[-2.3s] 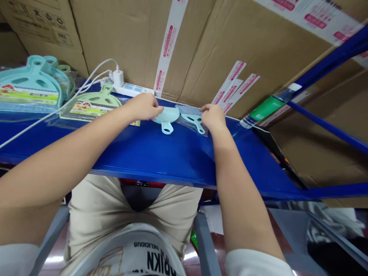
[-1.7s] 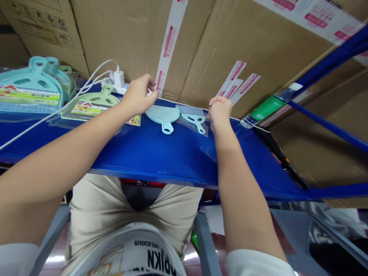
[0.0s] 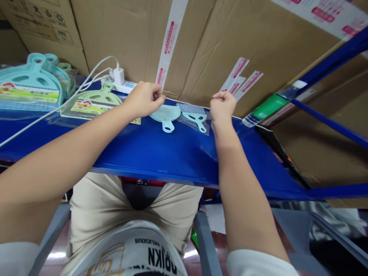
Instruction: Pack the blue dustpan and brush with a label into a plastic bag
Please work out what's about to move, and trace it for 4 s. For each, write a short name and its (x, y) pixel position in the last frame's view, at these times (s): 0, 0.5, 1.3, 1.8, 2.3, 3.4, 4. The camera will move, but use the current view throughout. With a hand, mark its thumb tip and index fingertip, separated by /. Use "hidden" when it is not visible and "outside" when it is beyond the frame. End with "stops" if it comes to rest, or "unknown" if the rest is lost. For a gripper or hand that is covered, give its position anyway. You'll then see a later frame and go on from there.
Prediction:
small light blue brush: (194, 116) (194, 116) (194, 116) (194, 116) (194, 116) (191, 114) (185, 88)
left hand: (161, 101)/(160, 104) (160, 101)/(160, 105) (161, 103)/(161, 107) (162, 104)/(161, 107) (162, 104)/(162, 108) (160, 106)/(160, 108) (153, 104)/(149, 107)
right hand: (209, 104)/(209, 100) (201, 108)/(201, 103) (206, 108)/(206, 101) (207, 110)/(210, 102) (202, 109)/(204, 103) (193, 125)/(193, 122) (177, 99)/(178, 102)

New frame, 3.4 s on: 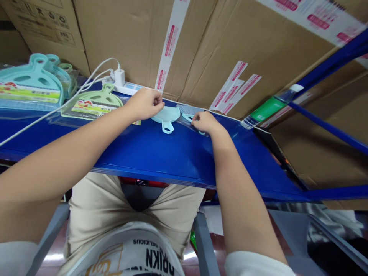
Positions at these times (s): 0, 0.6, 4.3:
small light blue brush: (190, 115) (185, 90) (168, 118)
left hand: (160, 107)/(160, 109) (153, 105)/(150, 108) (159, 116)/(159, 117)
right hand: (193, 126)/(192, 124) (178, 101)/(178, 104) unknown

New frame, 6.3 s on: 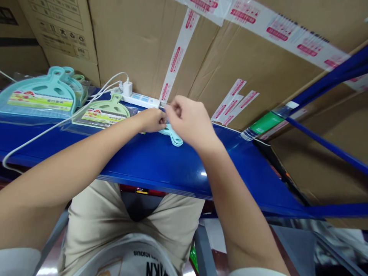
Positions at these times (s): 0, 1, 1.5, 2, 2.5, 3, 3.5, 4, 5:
light blue dustpan: (169, 130) (178, 100) (169, 108) (151, 91) (158, 98) (160, 100) (164, 98) (166, 99) (168, 99)
small light blue brush: (171, 132) (178, 102) (173, 110) (154, 93) (161, 99) (163, 103) (168, 100) (169, 101) (171, 102)
clear plastic bag: (198, 131) (198, 131) (198, 131) (192, 126) (191, 125) (190, 109) (191, 101) (189, 102) (189, 105)
left hand: (163, 126)/(166, 128) (167, 100)/(170, 91) (167, 103)/(169, 105) (144, 88)/(146, 85) (151, 95)/(153, 91) (154, 99)/(153, 95) (157, 94)/(156, 91) (159, 95)/(155, 93) (160, 93)/(157, 92)
right hand: (166, 112)/(166, 119) (185, 113)/(188, 117) (185, 111)/(190, 116) (181, 122)/(180, 124) (186, 122)/(185, 124) (185, 117)/(181, 117) (178, 116)/(173, 112) (176, 119)/(168, 110) (203, 108)/(201, 109)

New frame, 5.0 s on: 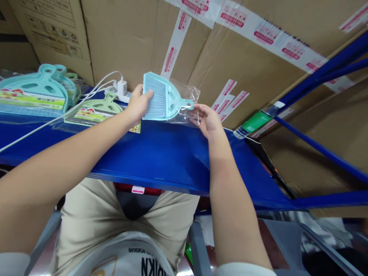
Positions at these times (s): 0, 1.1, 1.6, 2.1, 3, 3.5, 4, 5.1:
light blue dustpan: (161, 98) (166, 105) (176, 104) (180, 106) (186, 125) (185, 126) (184, 128) (183, 136)
small light blue brush: (164, 100) (169, 106) (178, 105) (183, 108) (188, 125) (187, 126) (186, 128) (181, 136)
clear plastic bag: (182, 103) (179, 109) (177, 106) (178, 109) (183, 127) (180, 127) (179, 129) (178, 137)
yellow-green paper label: (136, 126) (136, 126) (136, 126) (136, 126) (136, 126) (136, 126) (136, 123) (165, 117)
left hand: (153, 92)/(150, 91) (157, 97)/(158, 101) (155, 102)/(154, 99) (162, 111)/(163, 108) (167, 129)/(167, 130) (132, 119)/(138, 116) (137, 121)/(140, 116) (161, 100)/(155, 93)
right hand: (195, 106)/(193, 108) (195, 104)/(191, 108) (201, 109)/(202, 107) (202, 110)/(205, 108) (205, 123)/(204, 117) (204, 121)/(205, 116) (202, 122)/(203, 116) (161, 120)/(166, 121)

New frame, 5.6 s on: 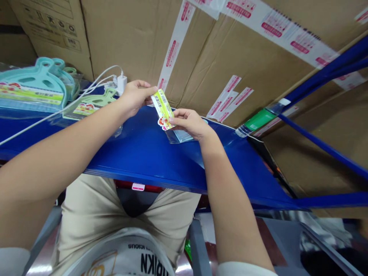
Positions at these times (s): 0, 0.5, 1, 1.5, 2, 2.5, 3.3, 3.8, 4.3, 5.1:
small light blue brush: (182, 133) (182, 133) (182, 133) (182, 133) (182, 133) (177, 123) (182, 131) (182, 137) stops
yellow-green paper label: (164, 110) (161, 109) (168, 100) (168, 105) (160, 101) (159, 105) (162, 126) (165, 131) stops
left hand: (159, 89)/(148, 86) (155, 83)/(150, 91) (146, 81)/(149, 89) (166, 98)/(164, 100) (161, 96)/(161, 96) (161, 101)/(162, 100) (168, 121)/(169, 120) (168, 126)/(168, 128) (164, 126)/(165, 118) (164, 124)/(167, 113)
right hand: (162, 122)/(168, 119) (166, 124)/(168, 120) (176, 107)/(179, 106) (165, 111)/(170, 109) (165, 115)/(173, 118) (174, 128)/(172, 118) (178, 123)/(176, 122) (168, 124)/(170, 119) (167, 123)/(167, 119) (168, 124)/(167, 119)

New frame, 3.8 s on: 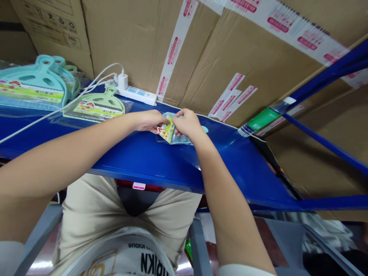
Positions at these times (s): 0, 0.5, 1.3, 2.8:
yellow-green paper label: (166, 130) (162, 129) (165, 129) (161, 118)
left hand: (169, 125)/(169, 127) (165, 124)/(166, 117) (165, 123)/(168, 112) (158, 112)/(167, 94)
right hand: (169, 123)/(171, 118) (168, 122)/(168, 118) (169, 123)/(168, 117) (169, 128)/(161, 123)

